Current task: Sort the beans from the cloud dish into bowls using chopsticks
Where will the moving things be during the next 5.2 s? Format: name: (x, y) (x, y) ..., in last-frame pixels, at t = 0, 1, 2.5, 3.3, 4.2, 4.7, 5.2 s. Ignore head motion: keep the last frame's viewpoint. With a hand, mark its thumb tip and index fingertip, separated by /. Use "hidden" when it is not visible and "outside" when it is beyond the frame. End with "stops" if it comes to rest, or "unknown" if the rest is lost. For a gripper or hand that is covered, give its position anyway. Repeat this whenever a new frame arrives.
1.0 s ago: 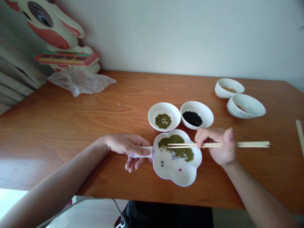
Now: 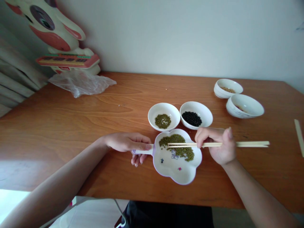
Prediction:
left hand: (152, 149)/(149, 156) (152, 147)/(150, 154) (152, 148)/(147, 157) (152, 143)/(147, 158) stops
right hand: (229, 129)/(201, 150) (225, 129)/(199, 150) (224, 130)/(200, 150) (224, 130)/(200, 151) (223, 131)/(199, 151) stops

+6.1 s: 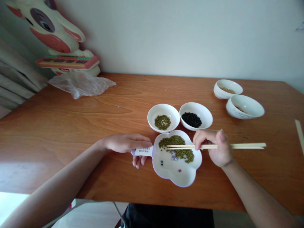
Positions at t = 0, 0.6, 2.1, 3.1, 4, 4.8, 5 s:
pair of wooden chopsticks: (216, 146) (216, 146) (216, 147) (216, 150) (211, 152) (209, 150) (208, 149)
right hand: (221, 132)/(198, 152) (220, 132)/(198, 152) (222, 132)/(198, 153) (223, 136)/(197, 155) (216, 140)/(191, 158) (220, 136)/(191, 156) (213, 133)/(191, 155)

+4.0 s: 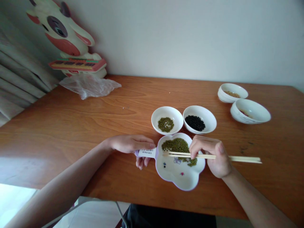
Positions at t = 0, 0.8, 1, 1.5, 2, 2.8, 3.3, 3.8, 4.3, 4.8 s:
pair of wooden chopsticks: (215, 157) (213, 154) (212, 153) (222, 152) (234, 143) (214, 152) (209, 152) (211, 152) (210, 155) (218, 153)
right hand: (220, 145)/(194, 162) (224, 141)/(194, 160) (217, 138)/(194, 159) (241, 134)/(205, 155) (266, 130)/(219, 137) (227, 135)/(195, 156) (217, 136)/(191, 156) (217, 136)/(193, 157) (215, 141)/(191, 158) (233, 137)/(199, 156)

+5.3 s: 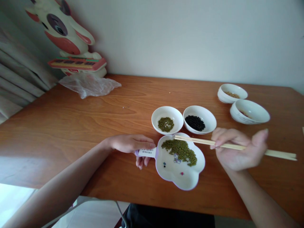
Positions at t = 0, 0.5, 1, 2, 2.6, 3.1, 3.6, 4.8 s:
pair of wooden chopsticks: (236, 147) (222, 152) (219, 153) (222, 153) (238, 144) (216, 153) (225, 150) (222, 152)
right hand: (269, 132)/(221, 148) (242, 136)/(204, 158) (232, 137)/(200, 160) (235, 136)/(203, 159) (270, 131)/(221, 138) (220, 134)/(203, 164) (240, 131)/(207, 156) (236, 135)/(204, 160)

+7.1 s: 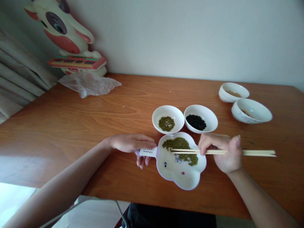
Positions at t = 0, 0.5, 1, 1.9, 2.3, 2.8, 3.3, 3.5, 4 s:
pair of wooden chopsticks: (223, 152) (222, 152) (240, 142) (219, 150) (219, 151) (219, 152) (217, 153) (215, 153) (219, 152)
right hand: (238, 138)/(204, 158) (233, 137)/(202, 159) (274, 126)/(228, 142) (236, 135)/(201, 156) (231, 135)/(201, 158) (229, 138)/(199, 158) (231, 141)/(197, 158) (228, 140)/(195, 158) (231, 137)/(199, 158)

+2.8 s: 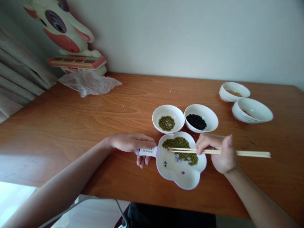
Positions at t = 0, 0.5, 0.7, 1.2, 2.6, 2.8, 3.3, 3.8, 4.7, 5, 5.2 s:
pair of wooden chopsticks: (220, 152) (218, 153) (216, 153) (220, 152) (226, 150) (223, 150) (223, 153) (224, 154) (223, 153) (239, 151) (246, 146)
right hand: (230, 137)/(199, 157) (232, 140)/(198, 158) (229, 140)/(196, 157) (232, 136)/(200, 157) (240, 134)/(205, 154) (238, 134)/(203, 155) (234, 140)/(201, 158) (238, 140)/(202, 158) (234, 139)/(201, 158) (270, 135)/(220, 152) (293, 135)/(235, 146)

